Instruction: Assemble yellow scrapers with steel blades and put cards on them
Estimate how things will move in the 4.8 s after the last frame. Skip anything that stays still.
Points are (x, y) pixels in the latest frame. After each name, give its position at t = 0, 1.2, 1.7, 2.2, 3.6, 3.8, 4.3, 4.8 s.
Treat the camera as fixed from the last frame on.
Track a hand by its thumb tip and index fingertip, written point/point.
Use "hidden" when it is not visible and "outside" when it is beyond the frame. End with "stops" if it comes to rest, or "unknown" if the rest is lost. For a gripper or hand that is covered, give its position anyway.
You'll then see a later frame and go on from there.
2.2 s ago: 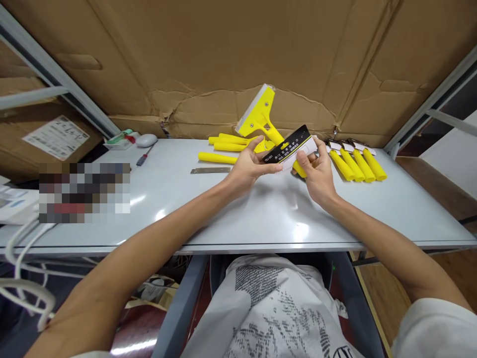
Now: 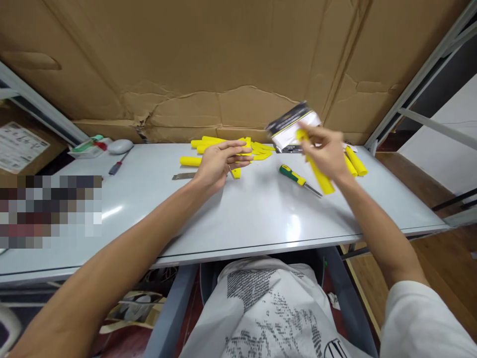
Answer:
assembled yellow scraper: (309, 151) (365, 158) (360, 162) stops
black and white packaging card: (293, 126) (351, 141) (347, 146) stops
yellow scraper handle body: (210, 163) (210, 163) (213, 163) (246, 199) (241, 214) stops
steel scraper blade: (188, 176) (188, 176) (188, 176) hidden (189, 168) (212, 155) (264, 192) (275, 195)
left hand: (246, 148)/(245, 144) (205, 124)/(200, 127) (219, 164)/(217, 158) (249, 197)/(252, 192) (199, 167)/(195, 156) (210, 158)/(211, 152) (267, 185)/(264, 180) (268, 190)/(263, 191)
right hand: (303, 140)/(297, 125) (357, 143)/(358, 142) (314, 145)/(308, 145) (294, 178)/(282, 162) (284, 188)/(272, 192) (285, 176)/(278, 176) (270, 183)/(279, 180) (275, 184)/(286, 178)

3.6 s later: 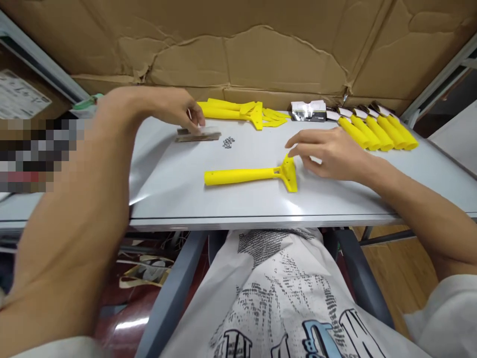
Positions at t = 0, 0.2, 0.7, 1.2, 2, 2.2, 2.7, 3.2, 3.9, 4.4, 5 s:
yellow scraper handle body: (252, 175) (252, 175) (252, 175) (252, 175) (252, 175) (252, 175) (257, 166) (263, 152) stops
steel scraper blade: (195, 131) (219, 111) (288, 131) (307, 127) (302, 145) (317, 136) stops
left hand: (207, 133)/(202, 120) (218, 120)/(219, 112) (284, 147)/(280, 142) (286, 151)/(279, 154) (287, 168)/(289, 173) (292, 158)/(293, 153) (277, 167)/(290, 150) (274, 151)/(291, 133) (277, 148)/(291, 139) (273, 147)/(289, 138) (281, 149)/(294, 139)
right hand: (305, 154)/(289, 160) (308, 135)/(298, 136) (291, 135)/(300, 140) (301, 130)/(311, 135) (302, 156)/(298, 140) (307, 140)/(311, 136) (298, 133)/(314, 136) (293, 133)/(313, 127) (295, 130)/(313, 132) (296, 134)/(307, 132) (297, 129)/(313, 134)

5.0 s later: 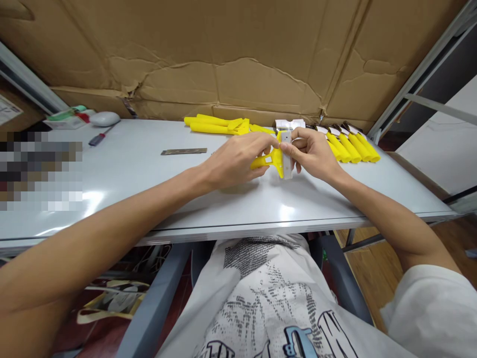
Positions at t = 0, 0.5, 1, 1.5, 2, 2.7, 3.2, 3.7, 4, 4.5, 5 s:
yellow scraper handle body: (247, 165) (249, 166) (248, 165) (237, 174) (242, 180) (237, 180) (227, 179) (225, 180) stops
steel scraper blade: (286, 154) (289, 155) (285, 154) (274, 172) (279, 173) (275, 176) (265, 178) stops
yellow blade clamp plate: hidden hidden hidden hidden hidden (271, 130) (292, 147) (280, 163) (280, 170) (276, 170) (277, 173)
left hand: (263, 161)/(273, 153) (265, 161)/(281, 156) (261, 159)/(279, 160) (257, 173)/(271, 178) (257, 176)/(274, 178) (260, 176)/(273, 184) (253, 178)/(263, 186) stops
right hand: (273, 145)/(290, 149) (272, 146)/(291, 151) (277, 137)/(287, 151) (300, 125)/(302, 134) (224, 125)/(221, 123) (268, 124)/(267, 127) (287, 149)/(286, 143) (283, 166)/(277, 169) (282, 173)/(274, 176) (277, 183)/(273, 177) (276, 189)/(271, 167)

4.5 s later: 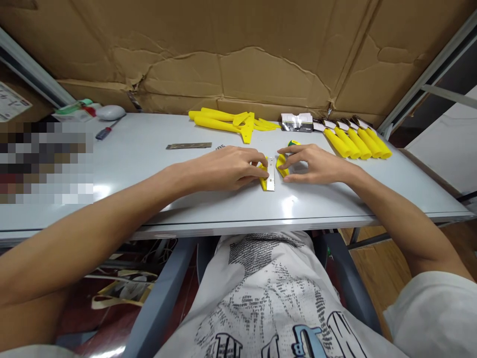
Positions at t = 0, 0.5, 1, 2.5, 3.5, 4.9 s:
yellow scraper handle body: (227, 176) (228, 176) (228, 176) (230, 169) (244, 160) (203, 108)
steel scraper blade: (271, 174) (271, 175) (271, 175) (272, 176) (284, 146) (230, 88)
yellow blade clamp plate: (282, 166) (283, 169) (284, 172) (266, 176) (276, 147) (222, 92)
left hand: (256, 175)/(267, 182) (256, 173)/(267, 180) (257, 173)/(268, 181) (257, 173)/(261, 166) (270, 153)/(265, 139) (233, 97)/(217, 96)
right hand: (283, 179)/(279, 173) (283, 185)/(277, 163) (287, 186)/(276, 158) (266, 192)/(263, 172) (273, 157)/(287, 130) (233, 147)/(232, 153)

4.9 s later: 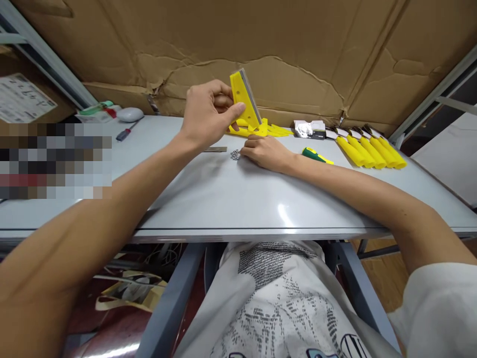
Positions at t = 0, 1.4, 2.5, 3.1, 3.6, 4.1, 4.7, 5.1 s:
yellow scraper handle body: (224, 114) (260, 161) (260, 164) (261, 162) (258, 154) (223, 122) (225, 118) (220, 118)
steel scraper blade: (250, 96) (297, 159) (296, 160) (295, 158) (290, 148) (251, 101) (250, 103) (246, 101)
yellow blade clamp plate: (243, 99) (288, 158) (287, 160) (287, 158) (282, 149) (243, 105) (243, 106) (238, 104)
small metal screw: (240, 152) hidden hidden hidden (279, 143) (239, 100) (239, 100) (235, 98)
left hand: (255, 105)/(236, 103) (295, 168)/(279, 149) (292, 170)/(276, 148) (301, 168)/(275, 146) (292, 156)/(272, 140) (261, 104)/(234, 100) (259, 110)/(235, 101) (260, 110)/(231, 101)
right hand: (246, 152)/(244, 158) (287, 149)/(291, 152) (272, 153)/(291, 161) (282, 153)/(290, 156) (287, 155)/(290, 149) (276, 161)/(269, 162) (245, 154)/(241, 159) (250, 161)/(248, 166)

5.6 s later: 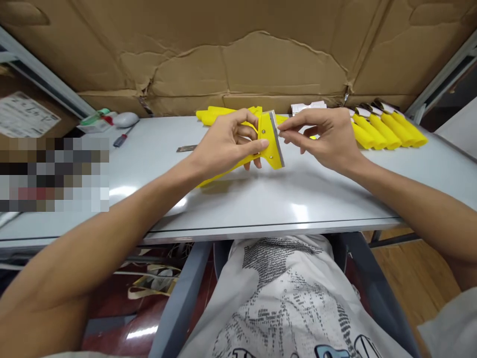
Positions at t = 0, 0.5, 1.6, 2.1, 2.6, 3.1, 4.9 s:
steel scraper blade: (278, 138) (287, 159) (285, 157) (285, 153) (284, 154) (284, 152) (278, 149)
yellow blade clamp plate: (269, 140) (279, 159) (277, 154) (276, 154) (276, 152) (276, 151) (271, 150)
small metal screw: (279, 132) (273, 145) (275, 145) (276, 148) (276, 147) (275, 148) hidden
left hand: (280, 147)/(261, 131) (291, 163)/(272, 148) (289, 159)/(272, 148) (283, 158)/(272, 148) (283, 156)/(274, 151) (284, 155)/(270, 152) (274, 149)/(259, 151)
right hand: (277, 133)/(277, 130) (270, 148)/(272, 145) (273, 148)/(275, 143) (269, 153)/(282, 131) (270, 155)/(277, 135) (268, 151)/(274, 137) (278, 150)/(286, 149)

